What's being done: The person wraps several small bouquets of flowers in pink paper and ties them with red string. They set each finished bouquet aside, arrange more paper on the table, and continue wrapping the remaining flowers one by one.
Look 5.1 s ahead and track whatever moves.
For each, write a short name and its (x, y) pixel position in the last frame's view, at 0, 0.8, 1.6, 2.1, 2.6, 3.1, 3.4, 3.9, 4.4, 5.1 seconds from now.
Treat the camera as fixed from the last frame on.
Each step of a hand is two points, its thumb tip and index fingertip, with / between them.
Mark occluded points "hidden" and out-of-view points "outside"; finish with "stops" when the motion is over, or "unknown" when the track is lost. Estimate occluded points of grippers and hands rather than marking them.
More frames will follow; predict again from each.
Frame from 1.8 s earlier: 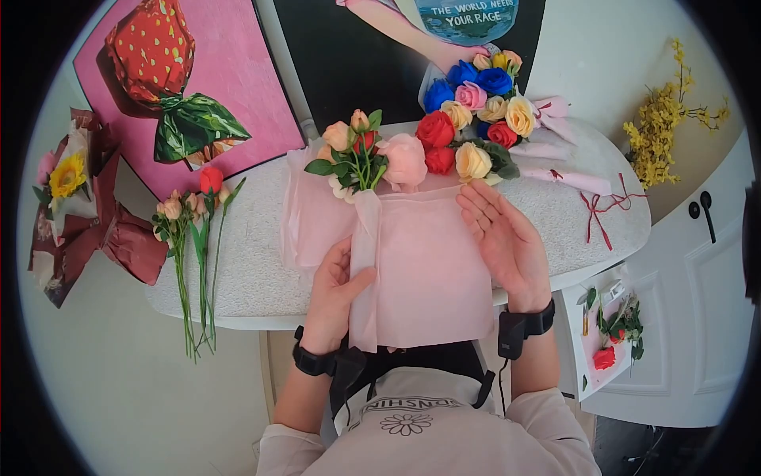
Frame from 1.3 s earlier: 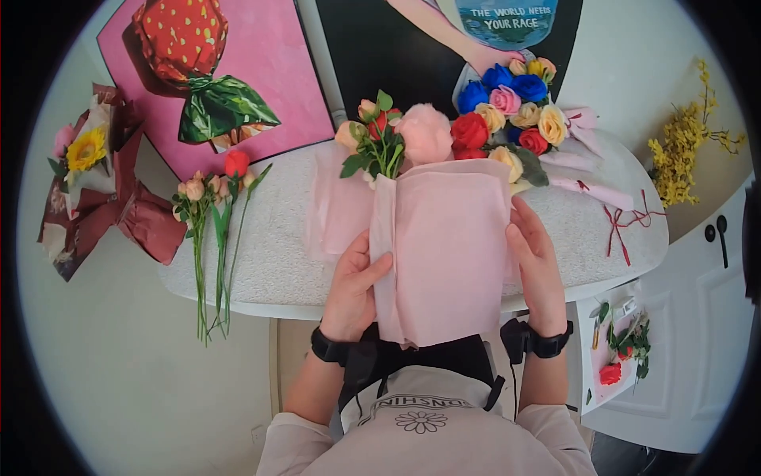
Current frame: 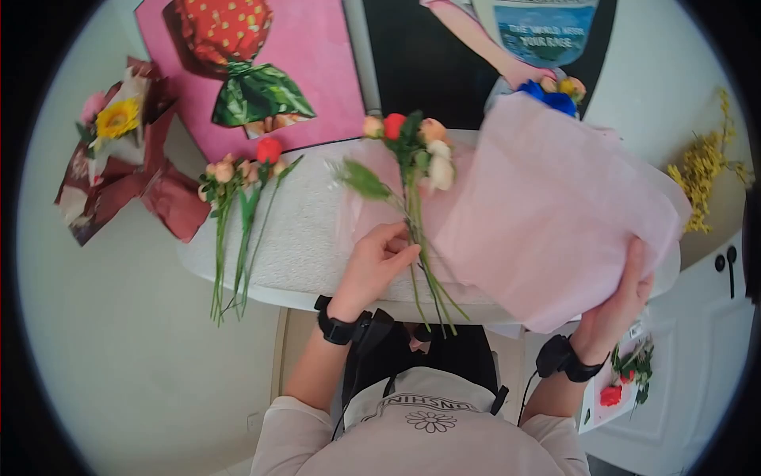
mixed pink, peach and red flower bunch: (411, 196) (389, 205) (293, 185) (269, 201) (350, 195) (396, 195) (253, 173) (250, 186) (264, 174) (262, 196)
pink wrapping paper sheet: (559, 214) (624, 198) (470, 127) (409, 196) (402, 202) stops
left hand: (415, 249)/(411, 232) (410, 233)/(385, 239) (313, 208)/(302, 200) (292, 225)/(280, 215) (369, 235)/(358, 222) (413, 228)/(402, 215) (272, 199)/(262, 191) (257, 218)/(248, 204) (260, 221)/(256, 204) (266, 228)/(255, 220)
right hand: (636, 246)/(636, 229) (659, 255)/(660, 242) (532, 171)/(510, 128) (478, 214)/(453, 213) (481, 233)/(447, 227) (437, 287)/(430, 254) (449, 295)/(440, 265) (488, 308)/(477, 282) (475, 315)/(461, 286) (497, 303)/(487, 276)

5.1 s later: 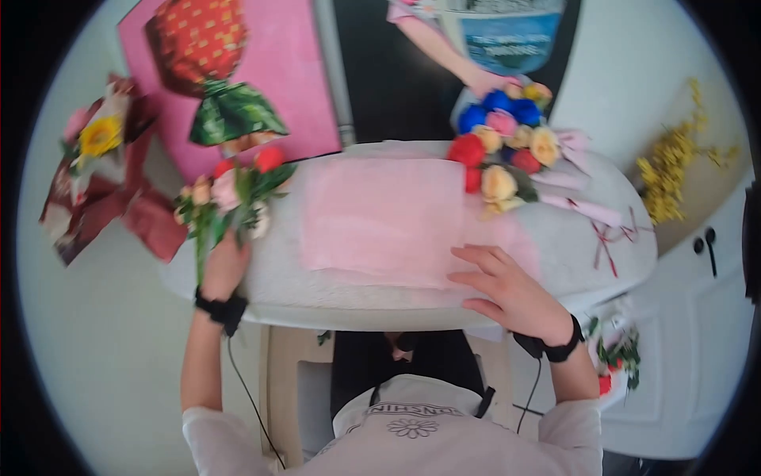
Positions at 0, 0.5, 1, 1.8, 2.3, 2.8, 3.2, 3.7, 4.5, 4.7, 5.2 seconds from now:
cream rose and calla lily bunch: (511, 186) (511, 186) (573, 101) (353, 136) (415, 115) (424, 125) (442, 112) (419, 94) (448, 100) (442, 102) (453, 121)
pale pink wrapping paper sheet: (581, 208) (564, 204) (595, 224) (400, 227) (399, 219) (407, 214) (401, 223) (396, 236) (419, 248) (419, 250) (404, 267)
red string: (572, 203) (571, 205) (593, 209) (390, 206) (401, 203) (407, 203) (408, 206) (397, 217) (422, 236) (424, 224) (410, 250)
left hand: (245, 245)/(233, 238) (222, 265)/(206, 227) (364, 296)/(371, 251) (405, 213)/(414, 208) (412, 232)/(401, 194) (419, 231)/(394, 187) (414, 229)/(410, 218) (385, 229)/(417, 255) (406, 255)/(422, 280) (438, 257)/(436, 249) (407, 262)/(419, 280)
right hand: (472, 303)/(460, 278) (574, 220)/(570, 202) (586, 211)/(571, 211) (416, 224)/(411, 202) (413, 204)/(414, 201) (414, 206)/(422, 216) (419, 216)/(426, 225) (420, 222)/(419, 214) (442, 210)/(441, 220) (444, 210)/(446, 221) (454, 206)/(454, 214)

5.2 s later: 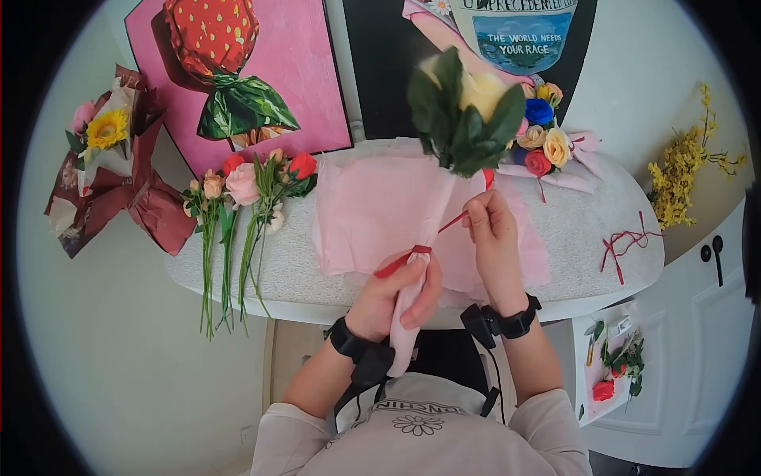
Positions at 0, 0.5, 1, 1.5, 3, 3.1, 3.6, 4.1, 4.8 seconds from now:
cream rose and calla lily bunch: (466, 119) (459, 123) (482, 122) (470, 138) (459, 131) (456, 132) (476, 143) (465, 141) (457, 134)
pale pink wrapping paper sheet: (417, 268) (424, 246) (443, 220) (423, 249) (421, 258) (422, 258) (427, 264) (424, 264) (419, 266)
left hand: (419, 262)/(430, 280) (434, 271)/(439, 236) (433, 253)/(433, 236) (413, 244)/(410, 230) (426, 269)/(420, 235) (428, 270)/(417, 232) (422, 268)/(416, 230) (418, 260)/(415, 231) (415, 258)/(415, 237)
right hand: (467, 206)/(467, 213) (444, 253)/(454, 242) (432, 256)/(439, 236) (416, 255)/(420, 230) (444, 251)/(449, 239) (445, 252)/(448, 241) (451, 258)/(460, 248) (439, 256)/(450, 245) (438, 257)/(449, 247)

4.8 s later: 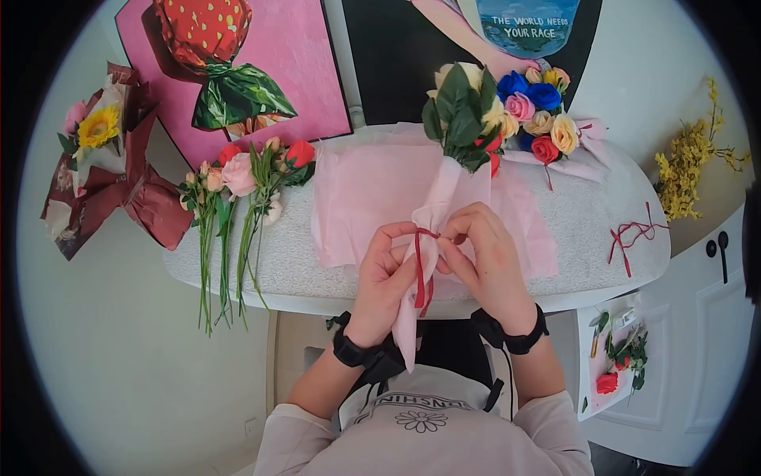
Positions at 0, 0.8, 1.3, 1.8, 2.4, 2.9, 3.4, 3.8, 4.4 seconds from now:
cream rose and calla lily bunch: (463, 117) (474, 128) (465, 127) (432, 153) (433, 160) (426, 162) (410, 164) (423, 173) (454, 183)
pale pink wrapping paper sheet: (422, 258) (426, 262) (427, 265) (435, 276) (429, 276) (419, 282) (423, 287) (418, 294) (436, 295)
red string: (423, 234) (427, 251) (427, 247) (433, 247) (424, 250) (422, 252) (417, 249) (420, 245) (597, 182)
left hand: (418, 250)/(418, 227) (428, 258)/(422, 244) (425, 254)/(424, 245) (425, 249)/(427, 251) (401, 233)/(388, 220) (410, 254)/(412, 231) (403, 255)/(401, 226) (406, 251)/(394, 220) (432, 283)/(422, 259)
right hand: (442, 248)/(454, 238) (445, 266)/(451, 253) (451, 260)/(459, 248) (448, 258)/(456, 244) (444, 254)/(450, 245) (433, 263)/(439, 250) (436, 254)/(441, 238) (433, 253)/(439, 242) (658, 176)/(653, 182)

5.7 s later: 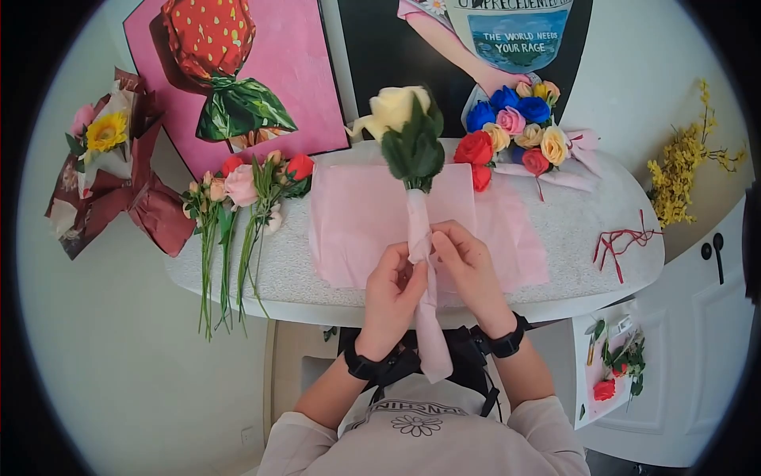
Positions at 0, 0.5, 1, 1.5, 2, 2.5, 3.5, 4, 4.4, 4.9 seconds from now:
cream rose and calla lily bunch: (407, 138) (420, 128) (397, 123) (371, 136) (384, 134) (409, 123) (387, 170) (384, 170) (380, 173) (380, 160)
pale pink wrapping paper sheet: (424, 276) (411, 275) (415, 254) (420, 274) (431, 265) (467, 238) (423, 276) (431, 292) (412, 285) (404, 263)
left hand: (424, 265)/(419, 248) (428, 266)/(418, 238) (413, 248)/(416, 223) (425, 252)/(423, 229) (413, 226)/(413, 204) (434, 213)/(430, 193) (392, 239)/(373, 208) (399, 267)/(411, 238) (365, 262)/(364, 213) (376, 231)/(382, 227)
right hand: (427, 245)/(424, 232) (439, 242)/(439, 240) (444, 241)/(446, 239) (430, 253)/(434, 242) (453, 226)/(464, 232) (499, 200)/(512, 205) (453, 223)/(458, 216) (435, 256)/(446, 221) (446, 256)/(449, 244) (446, 230)/(459, 213)

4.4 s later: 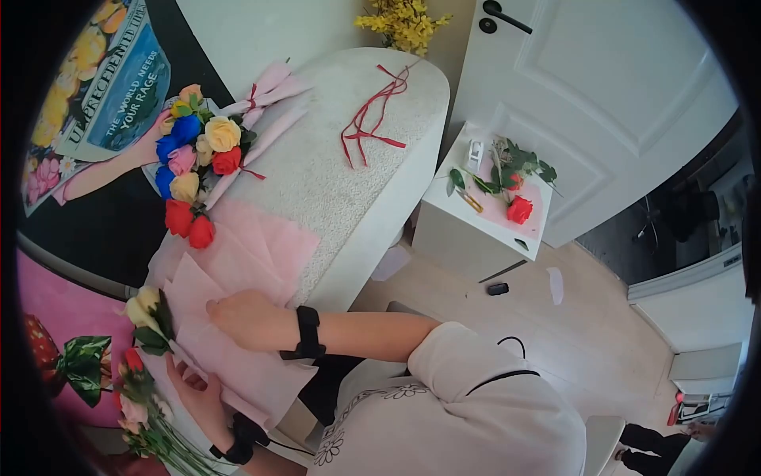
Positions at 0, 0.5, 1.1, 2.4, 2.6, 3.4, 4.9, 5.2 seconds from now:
cream rose and calla lily bunch: (151, 321) (140, 316) (149, 314) (143, 300) (140, 300) (137, 324) (110, 343) (96, 376)
pale pink wrapping paper sheet: (244, 363) (218, 361) (234, 351) (225, 350) (231, 338) (233, 322) (205, 247) (191, 297)
left hand: (212, 379)/(177, 352) (190, 358)/(194, 346) (195, 365)/(194, 356) (197, 353)/(189, 334) (194, 355)/(187, 340) (191, 353)/(181, 340) (154, 380)/(158, 366) (145, 403)/(144, 389)
right hand: (231, 325)/(223, 315) (204, 317)/(202, 290) (361, 202)/(349, 282) (189, 328)/(190, 320) (224, 310)/(216, 290) (209, 256)/(212, 221) (229, 186)/(233, 164) (192, 233)/(194, 208)

